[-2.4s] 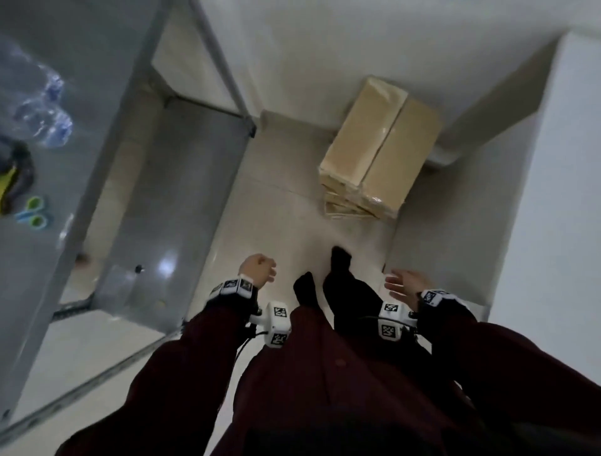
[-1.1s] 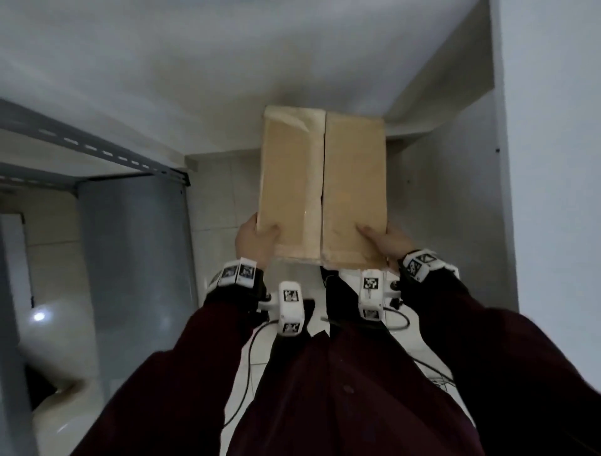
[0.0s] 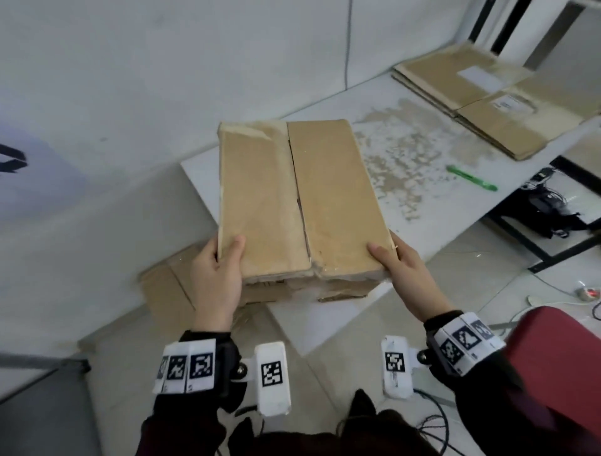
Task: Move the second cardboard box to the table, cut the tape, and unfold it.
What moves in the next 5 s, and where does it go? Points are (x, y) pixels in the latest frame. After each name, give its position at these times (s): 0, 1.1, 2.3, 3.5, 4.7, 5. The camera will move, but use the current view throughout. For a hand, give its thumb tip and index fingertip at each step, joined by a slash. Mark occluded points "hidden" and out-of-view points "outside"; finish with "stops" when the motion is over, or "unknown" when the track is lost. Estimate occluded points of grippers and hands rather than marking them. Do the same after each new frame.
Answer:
brown cardboard box: (300, 202) (383, 132) (371, 128) (387, 126) (355, 143) (362, 147)
green utility knife: (471, 178) (471, 178) (471, 178) (457, 123) (332, 112) (379, 134)
left hand: (239, 234)/(242, 230) (366, 156)/(343, 156) (344, 198)/(326, 199) (426, 150)/(386, 147) (375, 158)/(355, 154) (372, 161)/(353, 153)
right hand: (370, 243)/(362, 228) (438, 186)/(429, 184) (399, 174)/(381, 147) (453, 132)/(455, 130) (335, 102)/(327, 110) (385, 129)/(371, 138)

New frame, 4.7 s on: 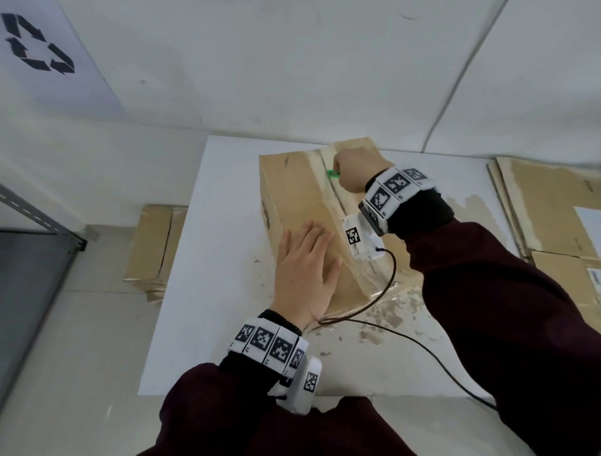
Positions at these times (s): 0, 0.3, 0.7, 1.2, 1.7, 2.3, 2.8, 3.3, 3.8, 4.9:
brown cardboard box: (329, 224) (335, 232) (349, 235) (359, 241) (358, 243) (360, 241) (354, 235) (357, 237) (372, 247) (363, 237)
green utility knife: (335, 174) (365, 232) (399, 288) (425, 316) (421, 322) (410, 315) (433, 318) (422, 333) (414, 313) (415, 310)
left hand: (339, 254)/(331, 234) (339, 255)/(330, 231) (337, 254)/(331, 230) (373, 290)/(371, 272) (385, 279)/(376, 272) (385, 268)/(374, 269) (393, 266)/(372, 264) (391, 261)/(381, 269) (412, 271)/(400, 273) (408, 255)/(394, 262)
right hand: (346, 166)/(340, 168) (377, 229)/(362, 227) (413, 282)/(391, 276) (433, 313)/(412, 304) (423, 320)/(408, 308) (412, 317)/(399, 310) (436, 315)/(417, 301) (422, 329)/(407, 307) (417, 318)/(403, 294) (417, 310)/(405, 291)

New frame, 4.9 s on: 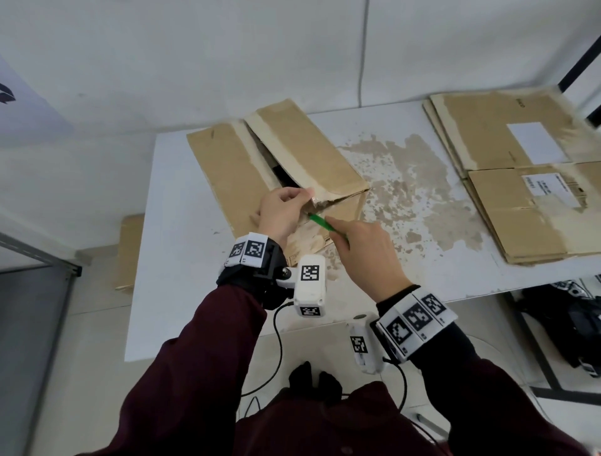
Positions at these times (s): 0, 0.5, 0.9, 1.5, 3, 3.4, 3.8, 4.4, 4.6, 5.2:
brown cardboard box: (277, 177) (296, 190) (269, 182) (252, 201) (296, 198) (304, 198) (291, 194) (295, 191) (292, 188) (301, 179)
green utility knife: (326, 225) (394, 182) (384, 158) (361, 209) (405, 217) (425, 215) (430, 214) (411, 183) (440, 199) (435, 227)
left hand: (317, 183)/(313, 194) (307, 216)/(301, 219) (204, 180)/(213, 179) (330, 206)/(319, 191) (332, 206)/(329, 213) (332, 188)/(326, 198) (336, 204)/(330, 217) (336, 189)/(338, 200) (338, 195)/(335, 207) (351, 201)/(336, 210)
right hand: (333, 227)/(325, 216) (395, 190)/(391, 198) (395, 169)/(382, 179) (364, 229)/(353, 240) (373, 219)/(356, 218) (389, 217)/(373, 214) (386, 220)/(365, 213) (393, 199)/(374, 186) (431, 206)/(419, 205) (436, 229)/(437, 238)

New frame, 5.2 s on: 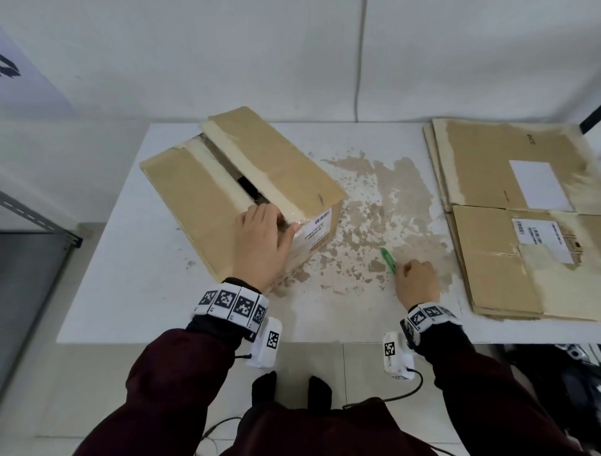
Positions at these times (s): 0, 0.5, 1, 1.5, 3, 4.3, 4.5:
brown cardboard box: (244, 190) (271, 189) (269, 200) (274, 200) (270, 195) (297, 130) (280, 142)
green utility knife: (390, 261) (393, 267) (398, 275) stops
left hand: (295, 220)/(279, 227) (300, 225)/(285, 212) (208, 231)/(183, 210) (203, 236)/(198, 222) (233, 125)/(232, 127) (321, 168)/(328, 170) (319, 189)/(304, 187)
right hand: (401, 262)/(404, 272) (311, 210)/(305, 180) (362, 213)/(358, 211) (306, 193)/(313, 194) (341, 257)/(355, 244) (318, 208)/(330, 136) (283, 204)/(352, 133)

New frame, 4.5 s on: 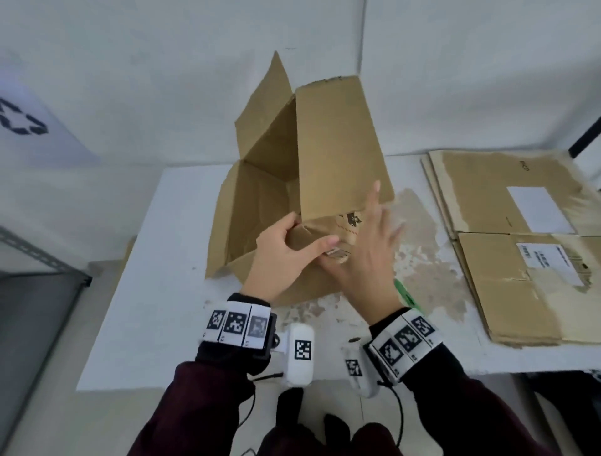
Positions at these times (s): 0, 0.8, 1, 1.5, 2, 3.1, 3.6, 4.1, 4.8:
brown cardboard box: (299, 193) (266, 222) (274, 231) (269, 233) (257, 234) (274, 222) (264, 225) (287, 215) (284, 240)
left hand: (337, 234)/(322, 231) (194, 260)/(180, 229) (225, 278)/(226, 225) (271, 273)/(245, 231) (309, 229)/(280, 194) (305, 228)/(280, 193) (287, 241)/(267, 201) (332, 225)/(320, 196) (321, 267)/(320, 243)
right hand: (303, 247)/(364, 183) (331, 249)/(329, 239) (318, 266)/(314, 268) (341, 200)/(356, 163) (294, 238)/(276, 232) (364, 266)/(351, 291) (313, 188)/(324, 178) (383, 179)/(390, 179) (340, 279)/(359, 248)

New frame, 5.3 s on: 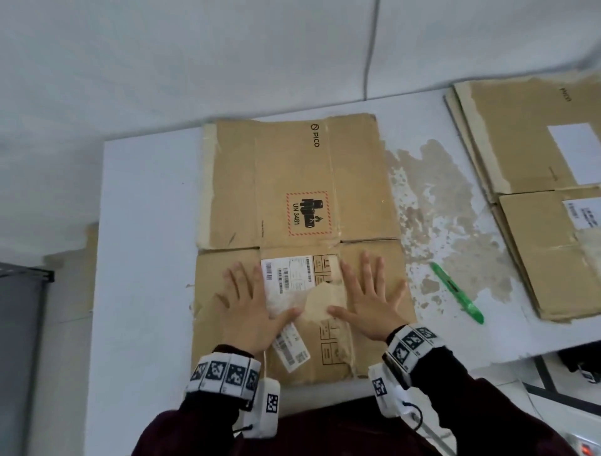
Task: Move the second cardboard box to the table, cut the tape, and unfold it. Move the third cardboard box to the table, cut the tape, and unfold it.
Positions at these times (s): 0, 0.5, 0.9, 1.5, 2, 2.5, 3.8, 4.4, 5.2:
brown cardboard box: (300, 246) (300, 251) (300, 250) (298, 250) (300, 254) (303, 251) (598, 188) outside (569, 234)
left hand: (299, 305)/(253, 263) (290, 192)/(284, 168) (290, 194)/(284, 169) (277, 331)/(239, 266) (276, 326)/(225, 272) (230, 301)/(202, 302) (541, 239)/(508, 228) (535, 243)/(498, 228) outside
right hand: (324, 308)/(343, 259) (297, 182)/(299, 156) (321, 198)/(342, 173) (332, 261)/(355, 225) (319, 335)/(329, 294) (396, 288)/(406, 275) outside outside (449, 399)/(453, 409)

